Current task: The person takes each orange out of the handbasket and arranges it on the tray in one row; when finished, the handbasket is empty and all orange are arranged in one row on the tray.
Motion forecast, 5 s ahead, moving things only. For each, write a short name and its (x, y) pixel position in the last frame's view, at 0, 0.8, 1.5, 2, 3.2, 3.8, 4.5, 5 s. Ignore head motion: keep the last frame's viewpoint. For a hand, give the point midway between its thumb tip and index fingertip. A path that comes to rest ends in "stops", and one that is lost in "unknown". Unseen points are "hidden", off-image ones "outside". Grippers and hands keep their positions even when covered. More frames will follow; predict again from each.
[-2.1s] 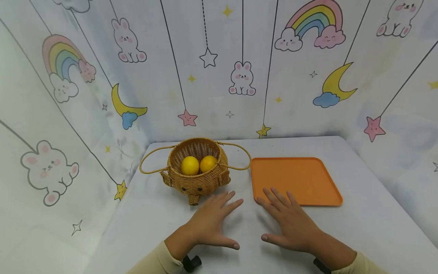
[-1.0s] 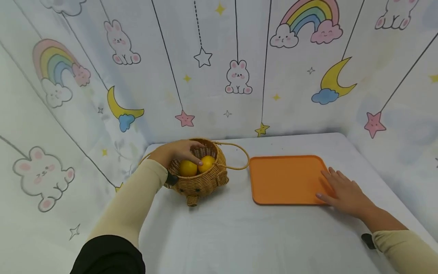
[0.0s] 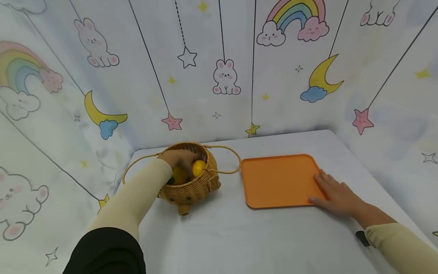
yellow-orange orange: (199, 168) (195, 156) (235, 178) (263, 182) (302, 180) stops
left hand: (201, 170) (196, 158) (238, 179) (267, 183) (306, 180) (305, 175) (234, 159) (191, 151)

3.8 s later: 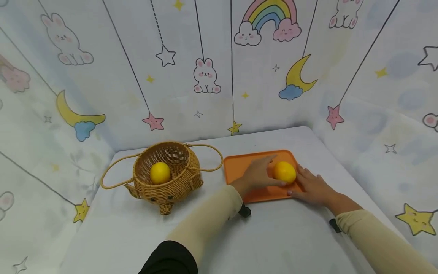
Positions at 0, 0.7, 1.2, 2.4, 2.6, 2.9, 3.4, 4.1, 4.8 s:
yellow-orange orange: (160, 173) (160, 173) (160, 173) (165, 164) (164, 157) (174, 155) (202, 169) (252, 173) (251, 177)
left hand: (283, 169) (214, 156) (172, 149) (171, 158) (170, 151) (177, 151) (205, 165) (257, 168) (257, 173)

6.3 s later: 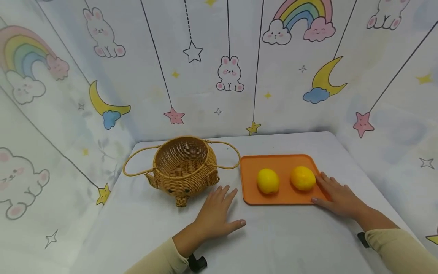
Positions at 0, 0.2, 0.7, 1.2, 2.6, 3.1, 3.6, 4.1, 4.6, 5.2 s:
yellow-orange orange: (268, 181) (268, 181) (268, 181) (269, 183) (191, 147) (194, 145) (193, 154) (195, 163) (199, 166) (199, 166)
left hand: (243, 205) (244, 202) (262, 188) (273, 183) (194, 146) (195, 145) (195, 154) (197, 159) (201, 157) (278, 161)

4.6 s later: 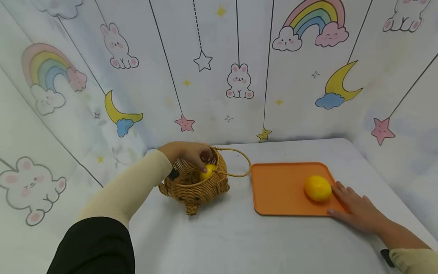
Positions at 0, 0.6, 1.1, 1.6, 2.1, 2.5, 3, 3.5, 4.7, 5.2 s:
yellow-orange orange: (318, 188) (318, 188) (318, 187) (319, 187) (318, 185) (312, 178) (274, 155) (216, 143) (194, 164) (189, 172)
left hand: (211, 164) (290, 169) (320, 182) (326, 188) (326, 186) (319, 178) (279, 154) (219, 141) (198, 165) (197, 164)

